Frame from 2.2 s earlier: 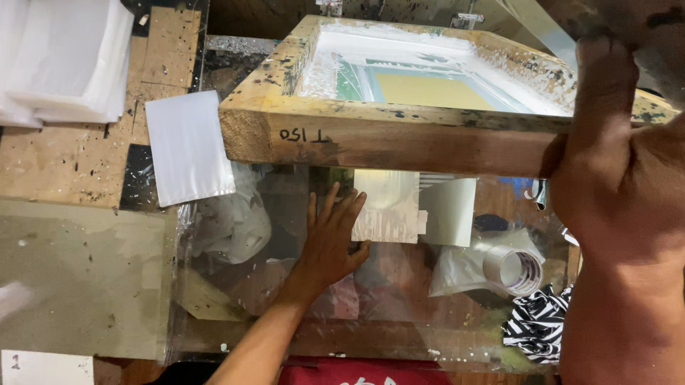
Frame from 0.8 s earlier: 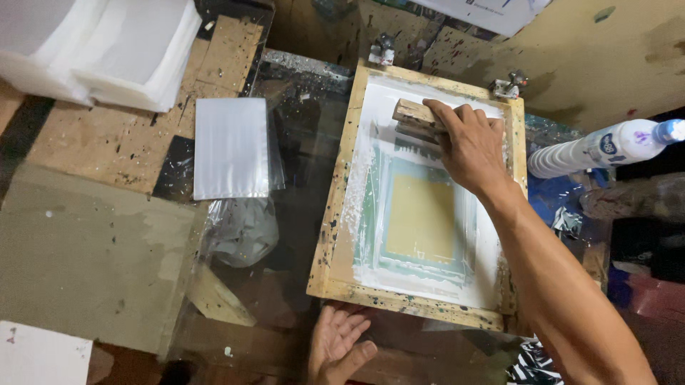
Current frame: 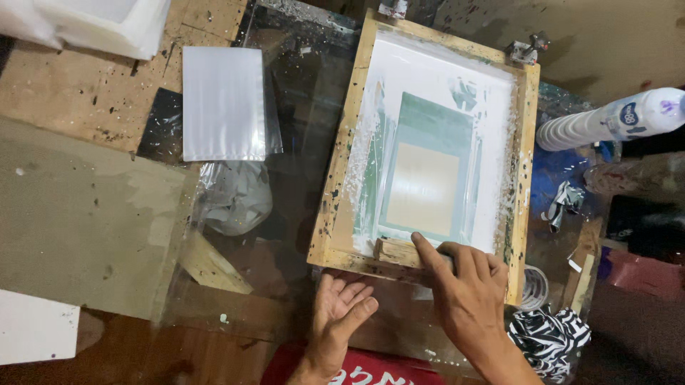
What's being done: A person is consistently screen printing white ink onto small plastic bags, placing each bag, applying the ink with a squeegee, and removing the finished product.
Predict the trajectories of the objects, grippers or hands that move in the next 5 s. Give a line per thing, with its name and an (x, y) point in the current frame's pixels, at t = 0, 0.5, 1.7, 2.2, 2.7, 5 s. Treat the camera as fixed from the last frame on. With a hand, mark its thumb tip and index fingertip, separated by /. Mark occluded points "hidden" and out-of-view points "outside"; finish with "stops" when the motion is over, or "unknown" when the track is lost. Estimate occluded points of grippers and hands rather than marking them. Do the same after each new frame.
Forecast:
wooden squeegee: (423, 257) (444, 101) (427, 150) (416, 214) (418, 213) hidden
left hand: (374, 307)/(354, 290) (371, 294)/(346, 295) (363, 277)/(352, 262) (363, 275)/(352, 261) (363, 276)/(353, 264) (404, 138)/(400, 135)
right hand: (444, 274)/(421, 240) (451, 131)/(440, 88) (428, 179)/(424, 137) (422, 238)/(414, 198) (427, 241)/(416, 199) unknown

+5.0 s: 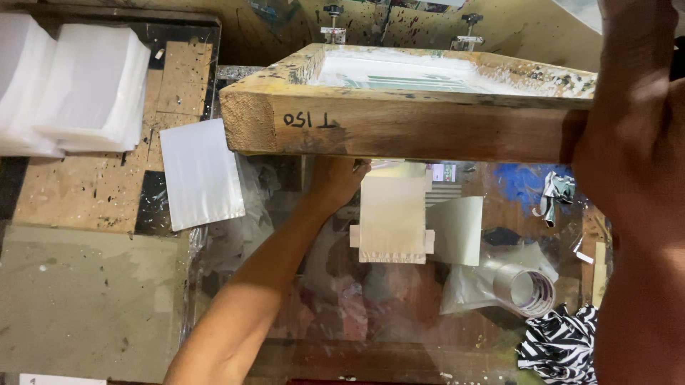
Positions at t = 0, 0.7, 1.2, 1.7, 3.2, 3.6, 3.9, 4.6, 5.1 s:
wooden screen printing frame: hidden hidden (435, 137) (421, 145) (407, 191) (395, 190) (398, 184) (393, 180) (392, 184)
wooden squeegee: hidden hidden (569, 59) (573, 64) (403, 120) (398, 267) (399, 258) (391, 215) (389, 206)
small plastic bag with white print: (393, 214) (397, 221) (164, 315) (147, 323) stops
left hand: (369, 172)/(366, 169) (370, 188)/(362, 197) (91, 313)/(86, 310) (360, 286)/(346, 241) (379, 357)/(334, 315) (367, 346)/(347, 327) (354, 321)/(346, 318) (354, 316)/(348, 312) (353, 316)/(348, 307)

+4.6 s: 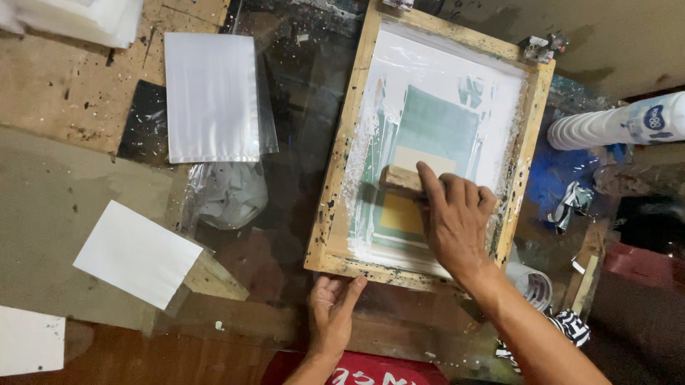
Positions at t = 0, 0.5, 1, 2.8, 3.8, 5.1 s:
wooden screen printing frame: (432, 150) (433, 154) (429, 150) (513, 120) (434, 156) hidden
wooden squeegee: (428, 187) (432, 177) (419, 197) hidden (425, 229) hidden
left hand: (362, 284)/(353, 278) (362, 284)/(356, 274) (360, 285)/(353, 272) (403, 239)/(366, 260) (353, 282)/(345, 273) (408, 136)/(409, 125)
right hand: (427, 207)/(425, 171) (425, 207)/(430, 164) (417, 218)/(416, 184) unknown

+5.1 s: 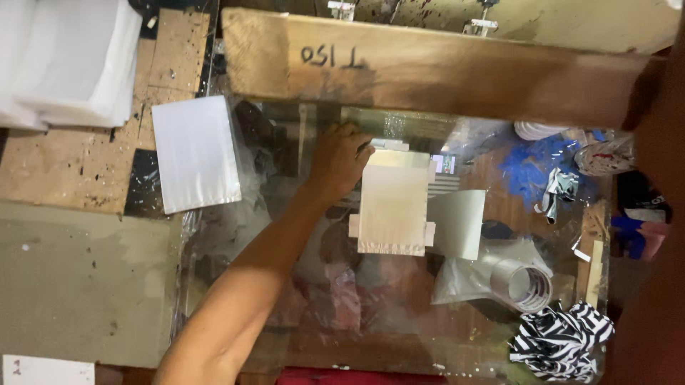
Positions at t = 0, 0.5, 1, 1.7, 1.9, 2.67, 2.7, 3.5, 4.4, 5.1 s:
wooden screen printing frame: hidden (435, 75) (446, 80) (432, 155) (430, 157) (418, 156) (416, 156) (412, 177) (401, 171) (396, 172)
wooden squeegee: hidden hidden hidden (516, 197) (540, 160) (485, 236) (476, 243) (391, 99) (397, 255) (392, 238)
small plastic bag with white print: (394, 203) (393, 202) (396, 211) (149, 283) (144, 287) (144, 287) (144, 287) hidden hidden hidden
left hand: (372, 155)/(373, 145) (376, 160)/(376, 158) (370, 177)/(367, 180) (147, 275)/(110, 258) (355, 276)/(341, 230) (395, 341)/(337, 288) (372, 332)/(333, 282) (351, 315)/(347, 297) (370, 343)/(338, 300) (356, 302)/(344, 289)

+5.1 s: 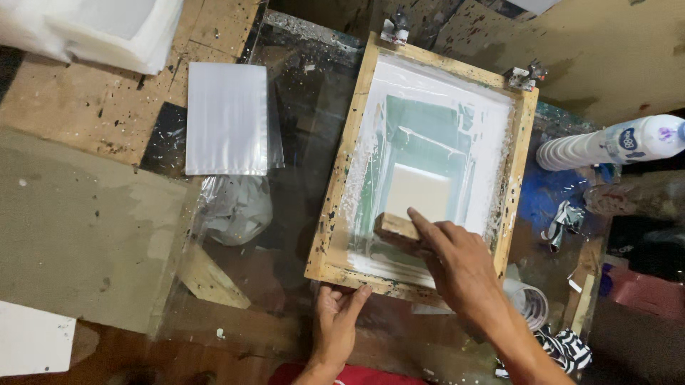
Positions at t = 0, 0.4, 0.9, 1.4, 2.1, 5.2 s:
wooden squeegee: (420, 235) (416, 231) (427, 168) (414, 230) (416, 226) hidden
left hand: (366, 294)/(353, 280) (366, 292)/(354, 282) (367, 292)/(352, 274) (366, 290)/(354, 277) (366, 290)/(355, 283) (86, 211)/(81, 200)
right hand: (430, 261)/(414, 214) (424, 259)/(409, 219) (428, 195)/(424, 152) (421, 255)/(408, 214) (425, 247)/(411, 213) unknown

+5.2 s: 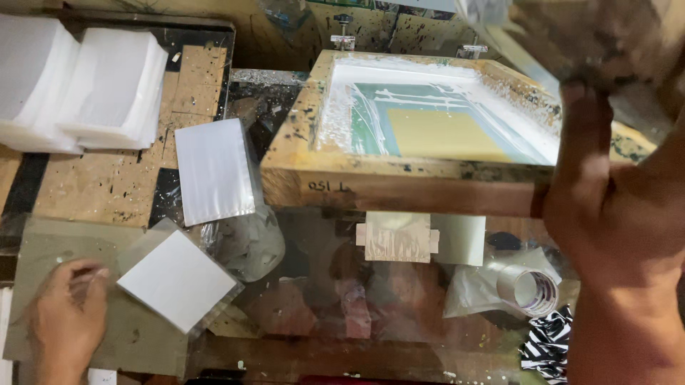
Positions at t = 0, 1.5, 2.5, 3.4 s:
wooden squeegee: hidden (401, 276) (392, 134) (393, 219)
left hand: (103, 278)/(98, 270) (369, 330)/(352, 324) (364, 319)/(348, 328) (357, 308)/(354, 306)

